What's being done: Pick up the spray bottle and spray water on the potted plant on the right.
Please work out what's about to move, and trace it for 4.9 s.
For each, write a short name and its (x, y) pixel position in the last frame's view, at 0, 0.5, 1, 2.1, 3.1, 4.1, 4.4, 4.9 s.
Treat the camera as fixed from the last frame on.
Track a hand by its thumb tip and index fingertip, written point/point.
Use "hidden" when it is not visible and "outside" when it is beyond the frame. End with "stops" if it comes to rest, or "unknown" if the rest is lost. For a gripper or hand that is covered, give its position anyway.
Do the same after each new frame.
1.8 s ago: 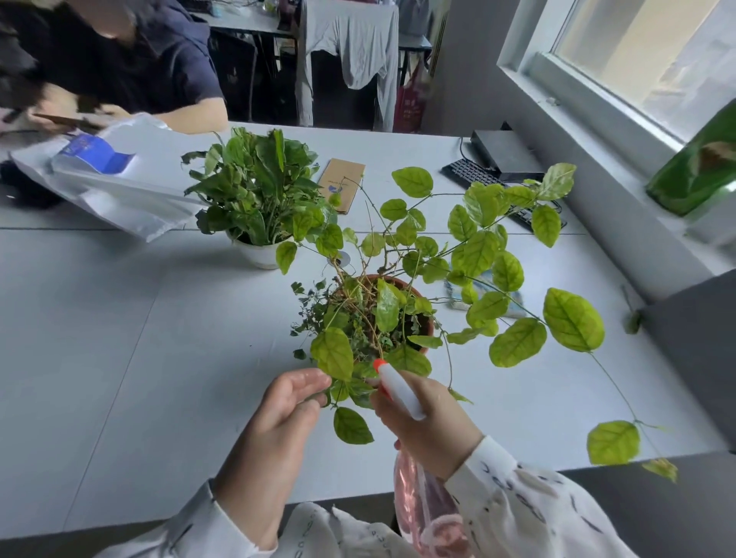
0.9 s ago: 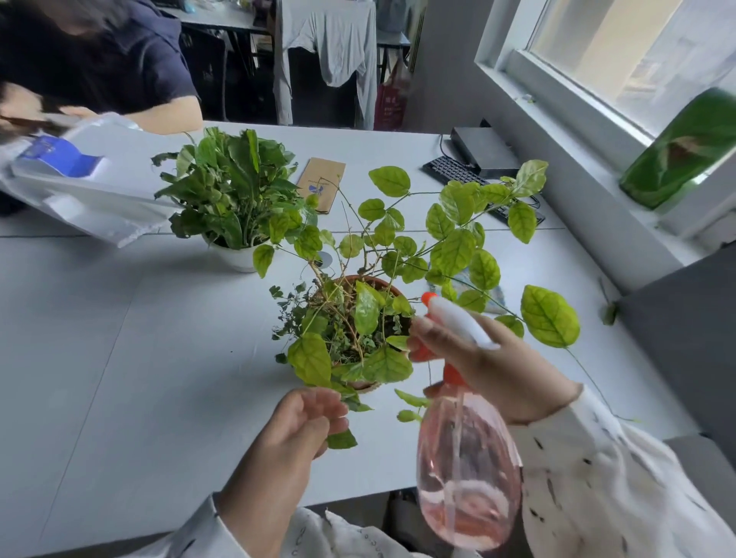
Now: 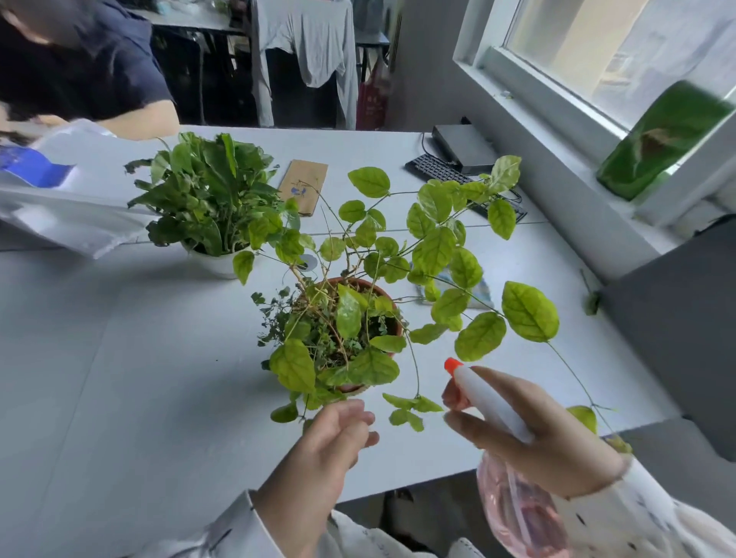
pink spray bottle: (508, 472) (495, 456) (454, 412) (443, 397) (428, 423) (449, 401) (453, 401) (477, 412)
leafy plant in terracotta pot: (348, 326) (358, 322) (358, 320) (358, 320) (358, 320) (358, 320) (358, 320) (367, 322)
left hand: (379, 418)/(376, 406) (429, 348)/(366, 363) (362, 375)/(364, 375) (373, 366)/(392, 367) (361, 382)/(378, 378) (367, 385)/(383, 383) (369, 398)/(382, 388) (374, 385)/(372, 367)
right hand: (450, 416)/(450, 403) (449, 409)/(448, 392) (403, 371)/(411, 374) (396, 355)/(401, 349) (380, 387)/(379, 378) (419, 338)/(413, 334) (412, 357)/(418, 353) (437, 390)/(426, 368)

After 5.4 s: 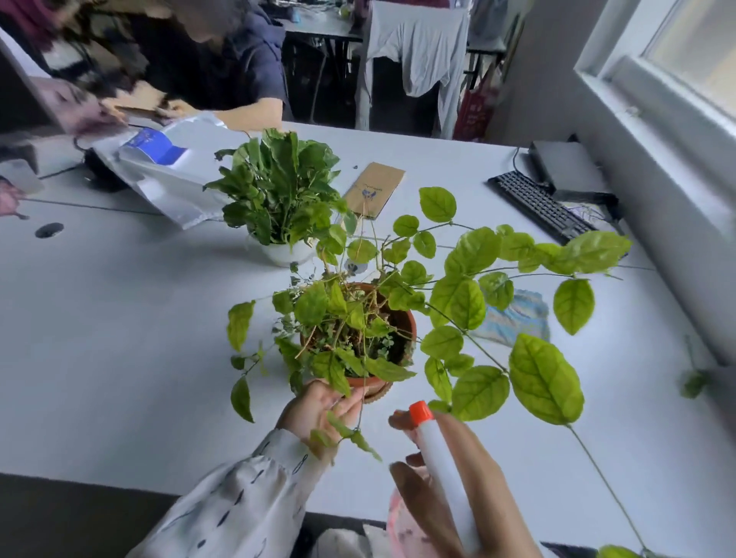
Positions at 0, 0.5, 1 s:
pink spray bottle: (430, 473) (384, 469) (329, 464)
leafy plant in terracotta pot: (356, 336) (332, 330) (300, 323)

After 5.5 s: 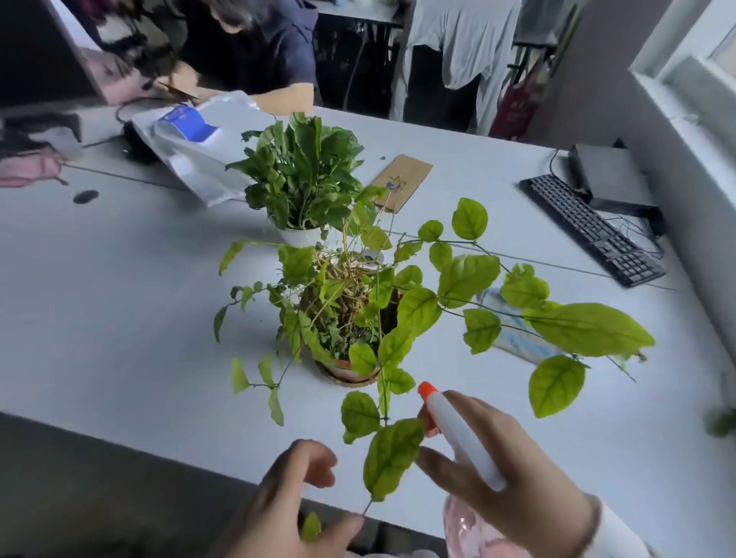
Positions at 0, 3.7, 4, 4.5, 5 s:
pink spray bottle: (474, 500) (682, 415) (635, 415) (551, 416) (461, 416)
leafy plant in terracotta pot: (348, 316) (394, 314) (372, 310) (348, 290) (331, 291)
left hand: (367, 521)/(341, 456) (370, 375)/(379, 366) (329, 370)/(341, 353) (303, 319)/(309, 320) (301, 334)/(310, 331)
right hand: (414, 451)/(417, 425) (639, 381)/(629, 323) unknown

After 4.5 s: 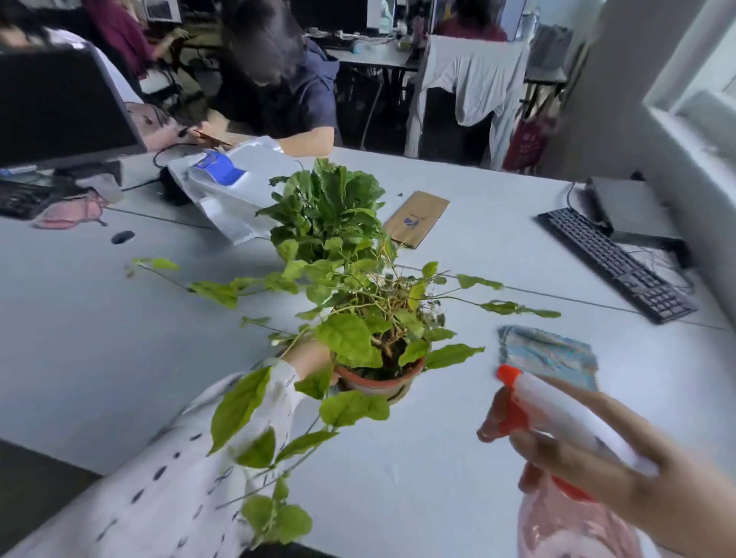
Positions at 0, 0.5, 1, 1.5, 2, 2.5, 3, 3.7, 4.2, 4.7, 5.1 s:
pink spray bottle: (595, 492) (500, 490) (466, 502) (520, 479) (528, 440) (406, 435) (378, 456) (385, 440) (384, 440) (345, 415) (337, 405)
leafy plant in terracotta pot: (376, 339) (360, 342) (360, 342) (384, 335) (406, 331) stops
left hand: (327, 360)/(333, 360) (324, 374)/(333, 370) (369, 397)/(374, 392) (371, 377)/(341, 359) (371, 341)/(373, 344) (339, 379)/(339, 355) (331, 398)/(342, 376) (352, 396)/(367, 374) (369, 397)/(382, 369) (347, 371)/(359, 353) (342, 363)/(347, 343)

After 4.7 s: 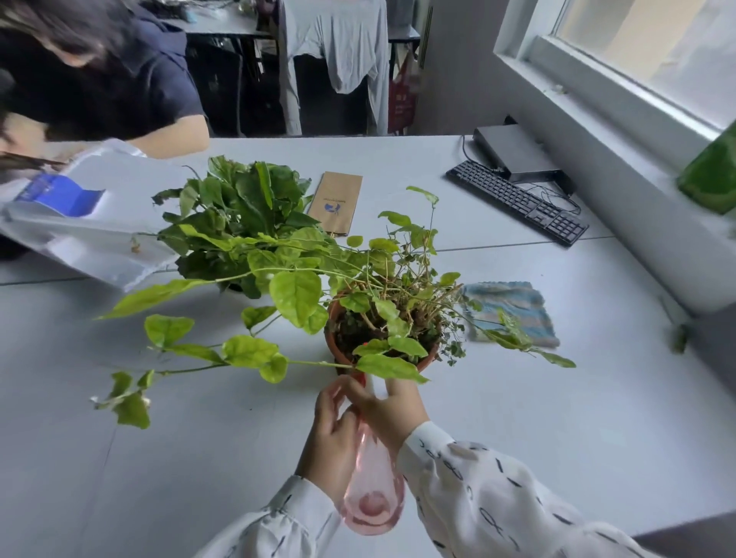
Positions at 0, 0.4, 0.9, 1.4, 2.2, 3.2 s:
pink spray bottle: (373, 460) (354, 451) (402, 475) (424, 471) (456, 434) (475, 416)
left hand: (350, 406)/(358, 382) (338, 399)/(338, 374) (388, 428)/(386, 391) (413, 424)/(410, 392) (434, 404)/(418, 369) (452, 400)/(443, 361)
right hand: (348, 379)/(354, 375) (323, 369)/(329, 370) (378, 388)/(381, 393) (404, 381)/(409, 387) (408, 367)/(418, 376) (429, 364)/(433, 363)

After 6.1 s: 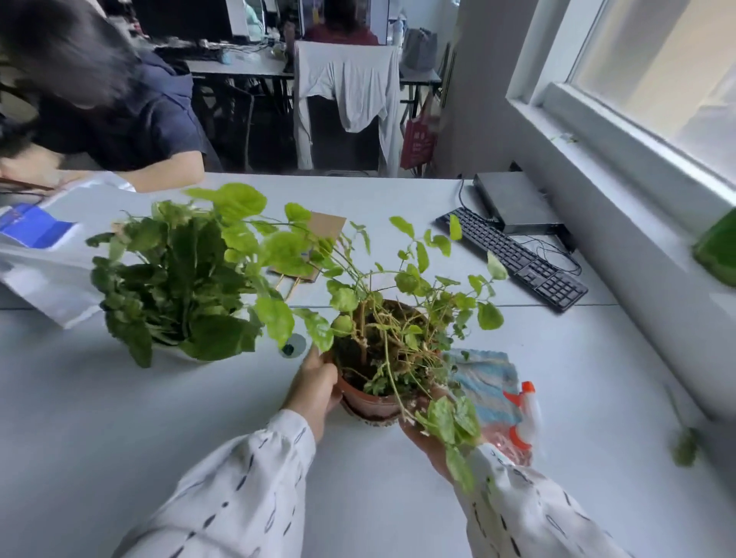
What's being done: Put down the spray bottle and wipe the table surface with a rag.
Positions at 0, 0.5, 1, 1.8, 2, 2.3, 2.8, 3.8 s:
pink spray bottle: (513, 431) (513, 431) (513, 431) (518, 426) (532, 378) (489, 325) (471, 319) (471, 319)
leafy plant in terracotta pot: (383, 357) (381, 307) stops
blue and gray striped rag: (483, 385) (483, 385) (483, 385) (471, 383) (466, 385) (464, 459) (445, 428) (340, 484)
left hand: (336, 384)/(339, 345) (335, 319)/(336, 309) (349, 341)/(351, 334) (471, 409)/(482, 362) (473, 404)/(482, 378) (470, 511)/(475, 461) (454, 454)/(457, 412) (344, 526)/(340, 512)

